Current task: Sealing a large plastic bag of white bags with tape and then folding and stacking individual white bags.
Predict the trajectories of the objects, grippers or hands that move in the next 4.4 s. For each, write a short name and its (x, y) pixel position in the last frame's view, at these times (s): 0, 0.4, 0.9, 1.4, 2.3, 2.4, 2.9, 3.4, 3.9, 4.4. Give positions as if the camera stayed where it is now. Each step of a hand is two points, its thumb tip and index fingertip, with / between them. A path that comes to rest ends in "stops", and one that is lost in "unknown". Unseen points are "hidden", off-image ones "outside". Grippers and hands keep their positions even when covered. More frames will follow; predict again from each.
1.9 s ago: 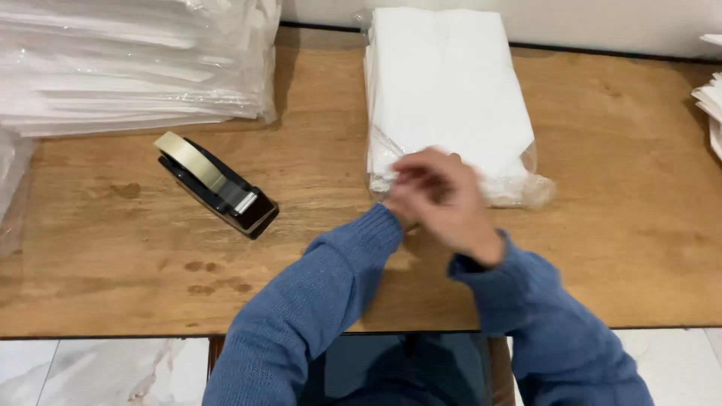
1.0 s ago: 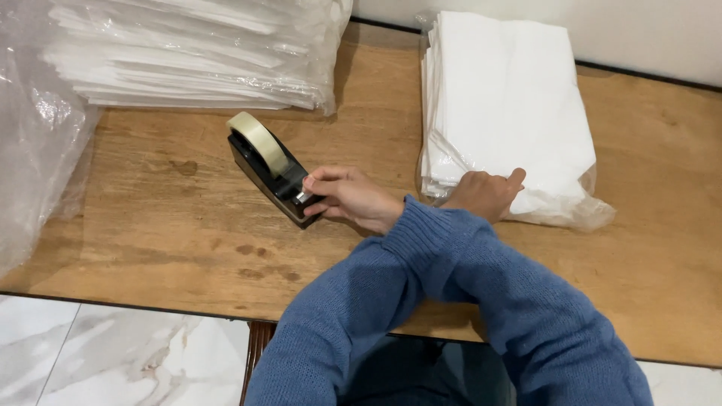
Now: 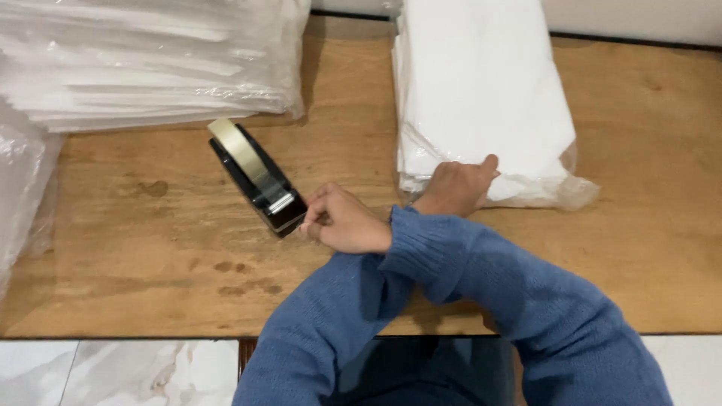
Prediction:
left hand: (492, 176)/(488, 172) (487, 174)/(472, 179) (485, 177)/(475, 183) (489, 182)/(480, 188) stops
right hand: (309, 231)/(305, 230) (590, 203)/(586, 196) (564, 189)/(618, 151) (567, 179)/(603, 147) (567, 187)/(571, 182) (564, 187)/(570, 182) (561, 194)/(569, 180) (567, 181)/(572, 183) (558, 182)/(577, 166) (556, 180)/(579, 181)

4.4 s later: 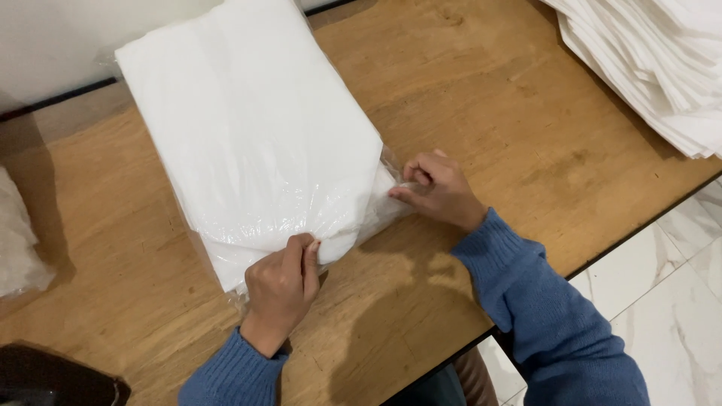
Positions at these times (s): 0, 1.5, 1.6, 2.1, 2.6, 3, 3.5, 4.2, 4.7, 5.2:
plastic-wrapped pack of white bags: (253, 135) (255, 138) (254, 138) (258, 137) (291, 132) (305, 128) (293, 132) (292, 133) (294, 131) (288, 140)
left hand: (312, 244)/(313, 246) (316, 242)/(313, 246) (317, 242)/(313, 246) (315, 241)/(313, 246) (373, 210)/(370, 218) (386, 203)/(381, 206) (386, 206)/(383, 207) (383, 207)/(382, 209) (383, 202)/(376, 206) (363, 203)/(361, 210)
right hand: (389, 193)/(412, 184) (378, 181)/(386, 174) (375, 181)/(384, 172) (380, 180)/(387, 171) (418, 142)/(433, 109) outside outside outside outside (397, 201)/(394, 194)

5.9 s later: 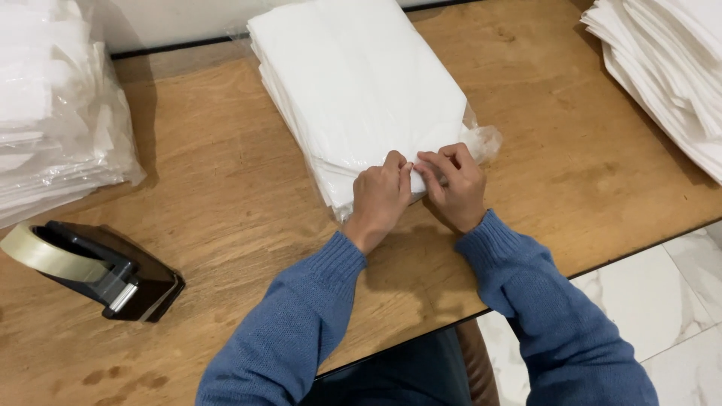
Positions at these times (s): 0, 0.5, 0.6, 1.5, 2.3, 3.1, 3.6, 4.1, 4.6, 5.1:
left hand: (408, 165)/(404, 172) (407, 167)/(402, 154) (408, 168)/(402, 152) (410, 172)/(405, 162) (348, 229)/(353, 225) (329, 213)/(338, 211) (350, 217)/(346, 205) (344, 208)/(340, 201) (142, 304)/(82, 303) (150, 298)/(87, 276)
right hand: (417, 160)/(422, 154) (415, 166)/(436, 175) (413, 166)/(423, 173) (412, 176)/(415, 148) (383, 205)/(376, 194) (378, 202)/(376, 198) (377, 200)/(377, 198) (235, 249)/(226, 230) (124, 281)/(133, 276) (132, 285)/(136, 284)

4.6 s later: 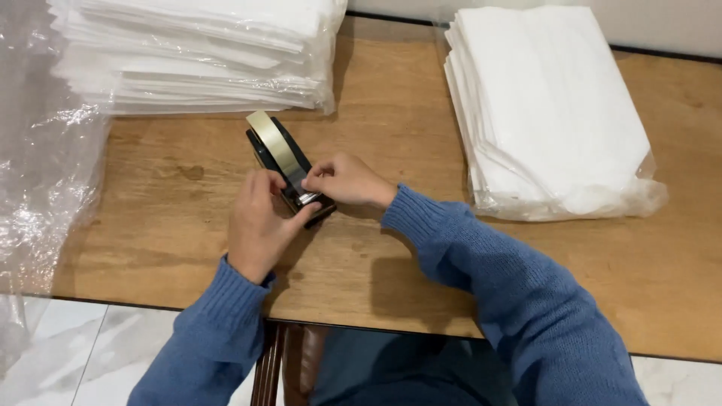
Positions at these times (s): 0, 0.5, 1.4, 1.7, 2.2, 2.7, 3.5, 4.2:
left hand: (314, 209)/(281, 188) (317, 208)/(292, 169) (377, 224)/(367, 194) (513, 220)/(507, 177) (494, 189)/(477, 172) (481, 185)/(472, 177) (481, 181)/(473, 175) (474, 179)/(470, 170)
right hand: (303, 186)/(303, 186) (311, 191)/(311, 192) (438, 226)/(437, 208) (556, 192)/(568, 163) (542, 182)/(552, 166) (491, 188)/(489, 182) (493, 188)/(514, 169) (517, 210)/(514, 166)

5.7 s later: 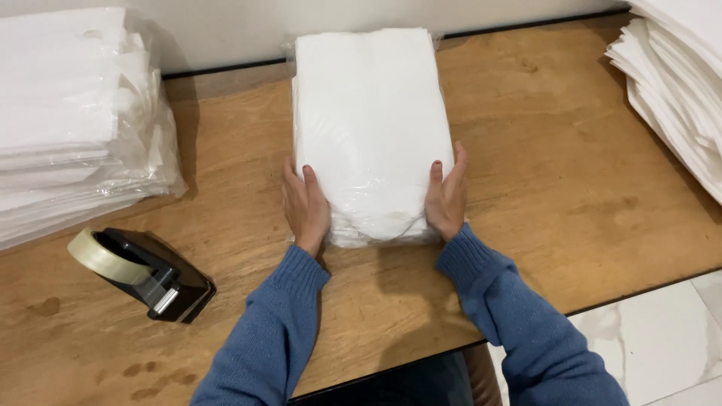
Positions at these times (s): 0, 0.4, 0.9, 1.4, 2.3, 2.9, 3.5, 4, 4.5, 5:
plastic-wrapped pack of white bags: (370, 133) (373, 135) (374, 135) (371, 133) (376, 138) (370, 136) (385, 175) (378, 178) (372, 177) outside
left hand: (302, 168)/(285, 159) (315, 171)/(292, 158) (300, 156)/(285, 155) (369, 165)/(352, 138) (348, 144)/(350, 108) (309, 145)/(288, 128) (268, 127)/(247, 97) (263, 184)/(247, 188) (271, 169)/(252, 169) outside
right hand: (441, 160)/(459, 142) (439, 154)/(457, 143) (442, 147)/(454, 145) (379, 171)/(397, 142) (342, 175)/(324, 147) (409, 135)/(421, 106) (403, 275)/(422, 220) (493, 151)/(496, 153) (496, 162)/(501, 151) (274, 41)/(281, 34)

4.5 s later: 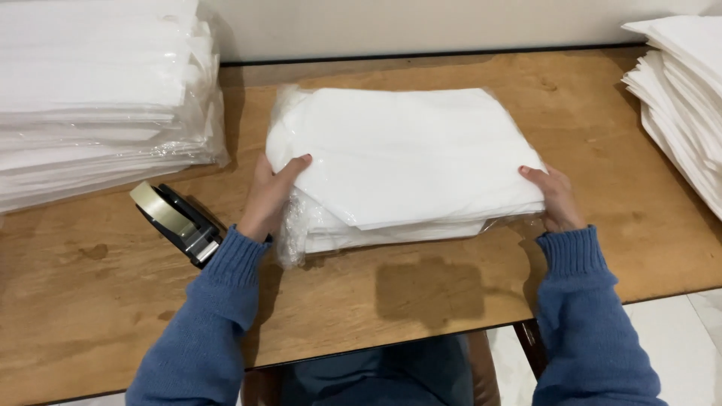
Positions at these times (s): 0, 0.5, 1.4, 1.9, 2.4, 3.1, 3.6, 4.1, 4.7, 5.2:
plastic-wrapped pack of white bags: (404, 165) (120, 38) (23, 12) hidden hidden hidden hidden hidden hidden hidden
small bunch of white handled bags: hidden hidden hidden hidden hidden outside (711, 99) (487, 187) (451, 197) (435, 193)
left hand: (319, 146)/(298, 149) (24, 12)/(6, 31) (183, 53)/outside (512, 161)/(518, 138) (652, 199)/(659, 181) (643, 158)/(659, 134) (594, 82)/(632, 52) (459, 95)/(474, 73) (450, 175)/(444, 155) (347, 139)/(335, 122)
right hand: (515, 167)/(519, 159) (341, 36)/(344, 32) (239, 81)/(254, 71) (522, 156)/(525, 135) (663, 195)/(672, 177) (705, 158)/outside outside (548, 125)/(551, 112) (488, 161)/(483, 151) (490, 159)/(492, 143)

